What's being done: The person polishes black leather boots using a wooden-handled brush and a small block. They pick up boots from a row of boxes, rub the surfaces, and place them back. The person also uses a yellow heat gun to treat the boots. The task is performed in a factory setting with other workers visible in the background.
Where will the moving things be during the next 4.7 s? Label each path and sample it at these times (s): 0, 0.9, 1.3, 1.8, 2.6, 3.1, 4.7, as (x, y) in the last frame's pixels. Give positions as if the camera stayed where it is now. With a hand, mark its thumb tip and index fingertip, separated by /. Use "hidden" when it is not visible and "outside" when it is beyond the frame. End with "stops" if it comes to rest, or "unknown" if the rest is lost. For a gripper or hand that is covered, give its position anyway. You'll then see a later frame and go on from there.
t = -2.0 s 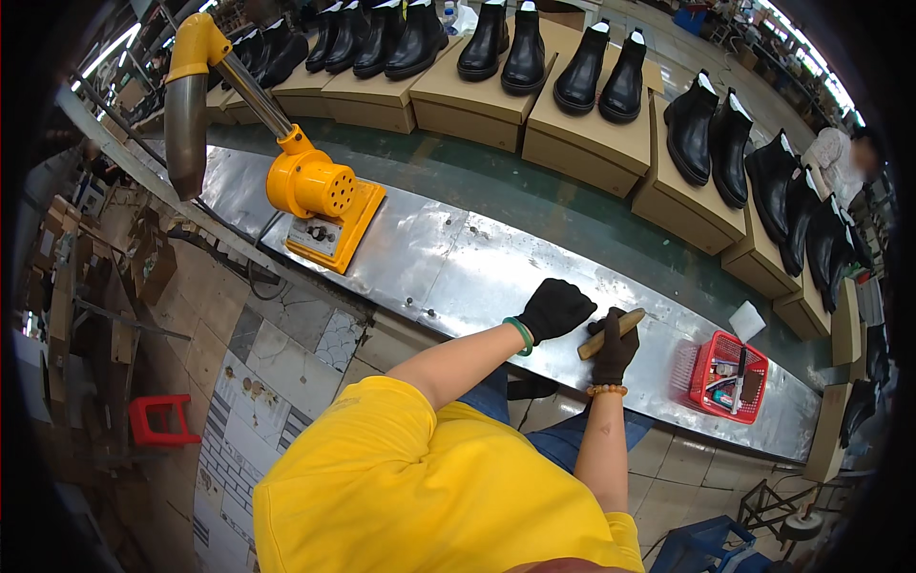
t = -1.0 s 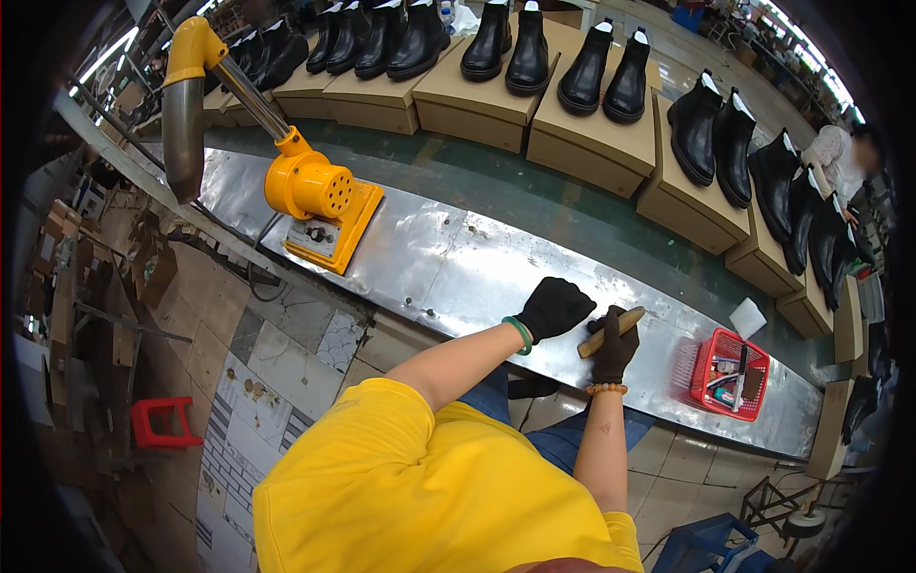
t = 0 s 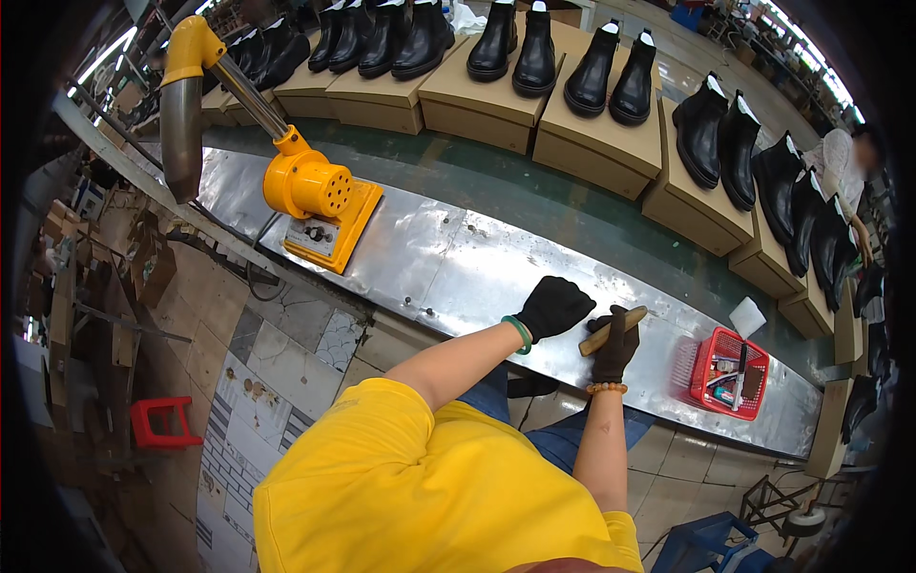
wooden-handled brush: (613, 331) (608, 326) (605, 325) (602, 323) (596, 321) (594, 320) (584, 308)
left hand: (589, 308)/(580, 309) (556, 275)/(555, 262) (526, 228)/(550, 243) (520, 227)/(545, 240) (515, 225)/(540, 239) (514, 224)/(539, 238) (529, 70)/(537, 69)
right hand: (617, 311)/(612, 309) (610, 307)/(607, 306) (609, 306)/(605, 306) (603, 306)/(600, 304) (599, 302)/(595, 302) (597, 302)/(593, 301) (574, 295)/(578, 293)

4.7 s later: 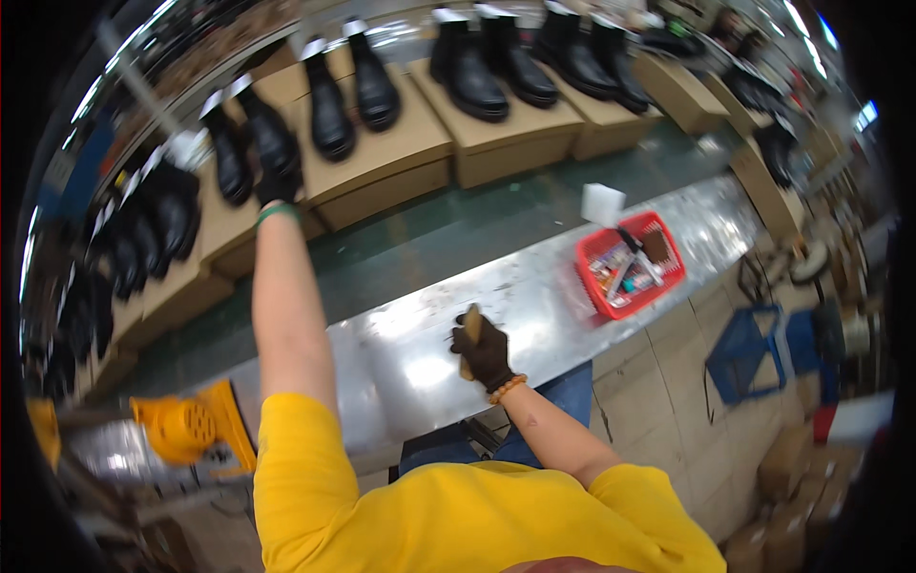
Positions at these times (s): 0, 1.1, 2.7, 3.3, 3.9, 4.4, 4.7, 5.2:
wooden-handled brush: (469, 341) (499, 345) (490, 376) stops
small brown block: (654, 245) (654, 245) hidden (527, 358) (423, 392) (426, 396) (429, 389) (435, 384)
black leather ankle boot: (270, 136) (317, 291) (409, 372) (410, 366) (401, 368) stops
left hand: (268, 152)/(277, 142) (296, 369)/(303, 349) (387, 390)/(332, 354) (390, 408)/(350, 387) (404, 429)/(382, 383) (407, 434)/(388, 393) (408, 434)/(389, 397) (407, 431)/(385, 389)
right hand: (454, 330)/(456, 323) (454, 321)/(474, 291) (650, 227)/(665, 230) (525, 347)/(529, 311) (410, 395)/(414, 359) (413, 400)/(416, 365) (416, 394)/(420, 359) (422, 393)/(425, 359)

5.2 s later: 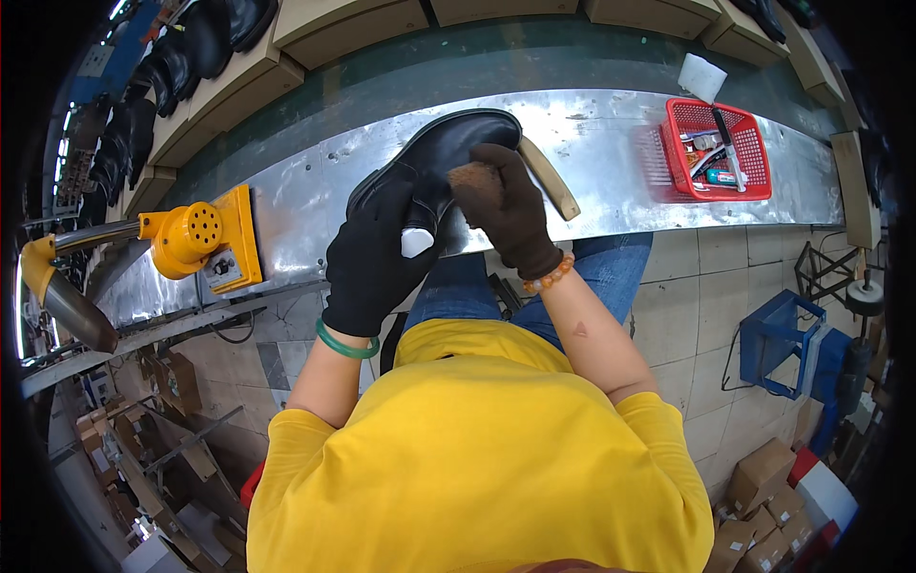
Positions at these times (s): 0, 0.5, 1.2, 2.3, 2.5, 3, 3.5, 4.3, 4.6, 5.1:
small brown block: (475, 186) (588, 188) (696, 156) stops
black leather ankle boot: (437, 160) (413, 153) (404, 168) (379, 166) (398, 172) (431, 197) (414, 202) (438, 66) outside outside
left hand: (430, 237)/(415, 175) (370, 221)/(350, 171) (358, 233)/(344, 180) (348, 218)/(331, 169) (354, 233)/(343, 181) (385, 211)/(340, 162) (405, 271)/(368, 238) (417, 169)/(388, 135) stops
right hand: (458, 196)/(471, 159) (576, 180)/(599, 153) (684, 135)/(701, 113) (423, 156)/(435, 102) (453, 134)/(491, 89) (488, 181)/(495, 161) (492, 199)/(492, 179) (511, 140)/(527, 114) (499, 30)/(535, 9) outside

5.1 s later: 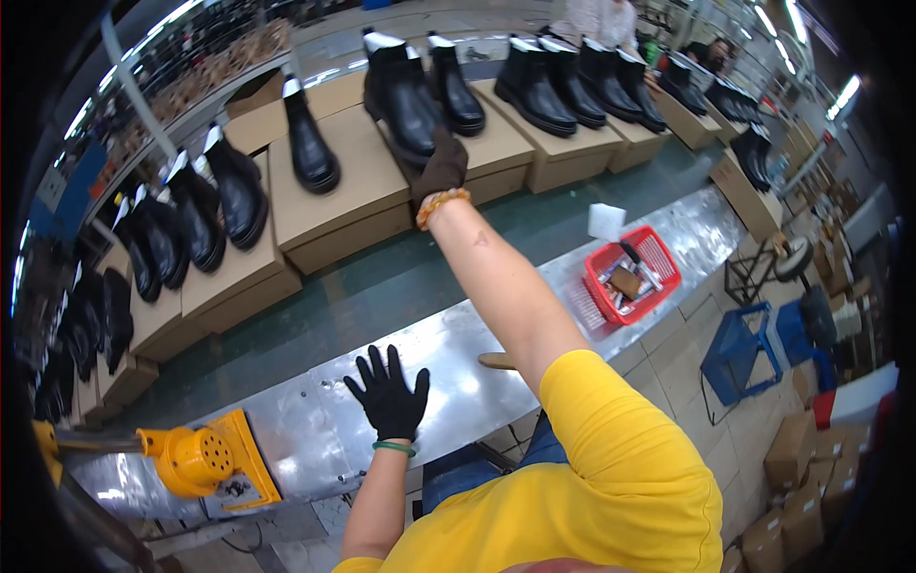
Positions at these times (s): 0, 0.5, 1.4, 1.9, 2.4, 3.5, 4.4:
black leather ankle boot: (402, 100) (355, 135) (350, 129) stops
black leather ankle boot: (137, 256) (137, 256) (137, 256) (137, 256) (137, 256) (144, 250) (166, 321)
left hand: (423, 374)/(387, 348) (420, 375)/(385, 351) (425, 371)/(389, 347) (423, 366)/(387, 343) (359, 364)/(353, 348) (162, 286)/(147, 275) (192, 351)/(188, 344)
right hand: (435, 127)/(446, 129) (375, 161)/(401, 146) (372, 167)/(386, 155) (374, 237)/(373, 225) (411, 368)/(405, 357) (421, 380)/(418, 372) (399, 371)/(395, 364)

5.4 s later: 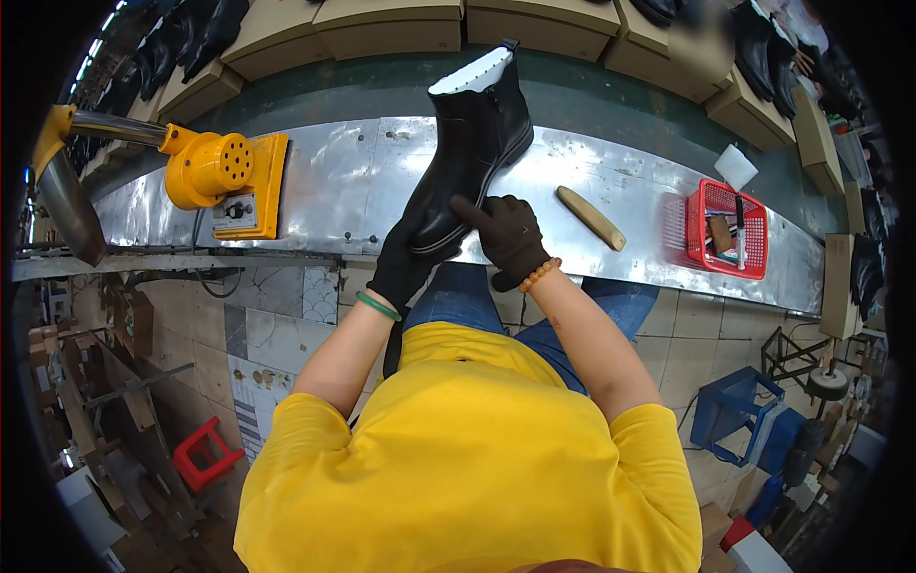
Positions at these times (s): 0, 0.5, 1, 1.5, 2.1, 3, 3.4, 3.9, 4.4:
small brown block: (720, 233) (720, 233) (720, 233) (716, 223) (663, 179) (524, 189) (524, 153) (539, 198) (567, 196)
black leather ankle boot: (469, 155) (469, 156) (472, 150) (499, 140) (488, 141) (491, 137) stops
left hand: (414, 210)/(439, 204) (415, 210)/(440, 204) (435, 205)/(456, 195) (468, 200)/(483, 187) (466, 205)/(479, 177) (465, 200)/(484, 178) (465, 199)/(482, 181) stops
right hand: (486, 221)/(454, 195) (481, 230)/(450, 210) (555, 199)/(558, 176) (719, 217)/(722, 216) (654, 184)/(671, 151) (508, 179)/(530, 162) (508, 147)/(533, 131) (519, 192)/(535, 172) (551, 190)/(567, 174)

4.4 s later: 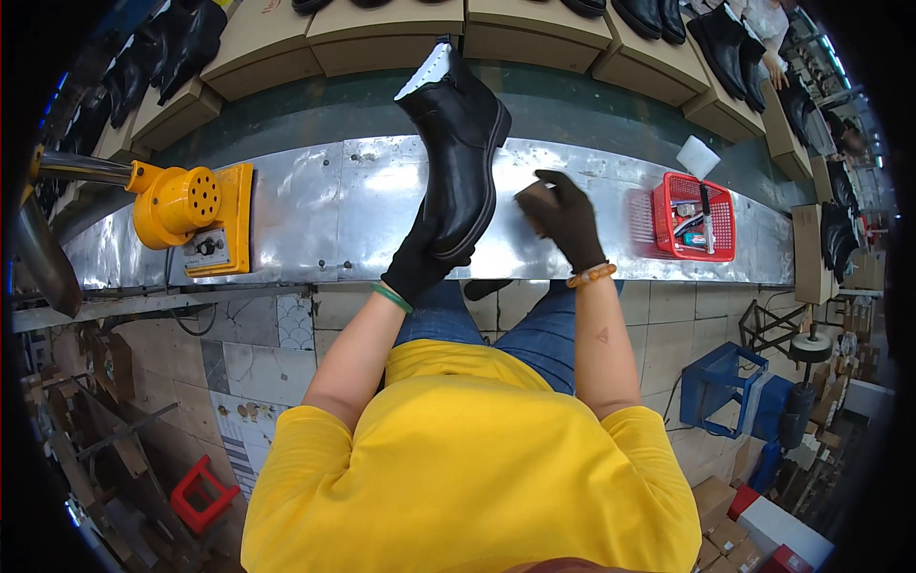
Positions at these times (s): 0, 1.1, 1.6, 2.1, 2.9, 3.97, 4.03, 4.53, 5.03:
small brown block: (537, 205) hidden hidden (562, 189) stops
black leather ankle boot: (458, 150) (510, 162) (488, 168) (332, 83) (278, 1) outside stops
left hand: (429, 216)/(447, 195) (433, 229)/(394, 163) (421, 225)/(390, 171) (331, 168)/(337, 146) (295, 51)/(274, 55) (417, 163)/(394, 132) (420, 162)/(396, 131) (426, 156)/(400, 129) (415, 147)/(383, 122)
right hand: (521, 200)/(534, 182) (616, 174)/(601, 146) (594, 182)/(580, 157) (473, 200)/(468, 173) (472, 222)/(467, 209) (471, 218)/(465, 208) (472, 217)/(466, 208) (479, 214)/(474, 203) (480, 211)/(479, 199)

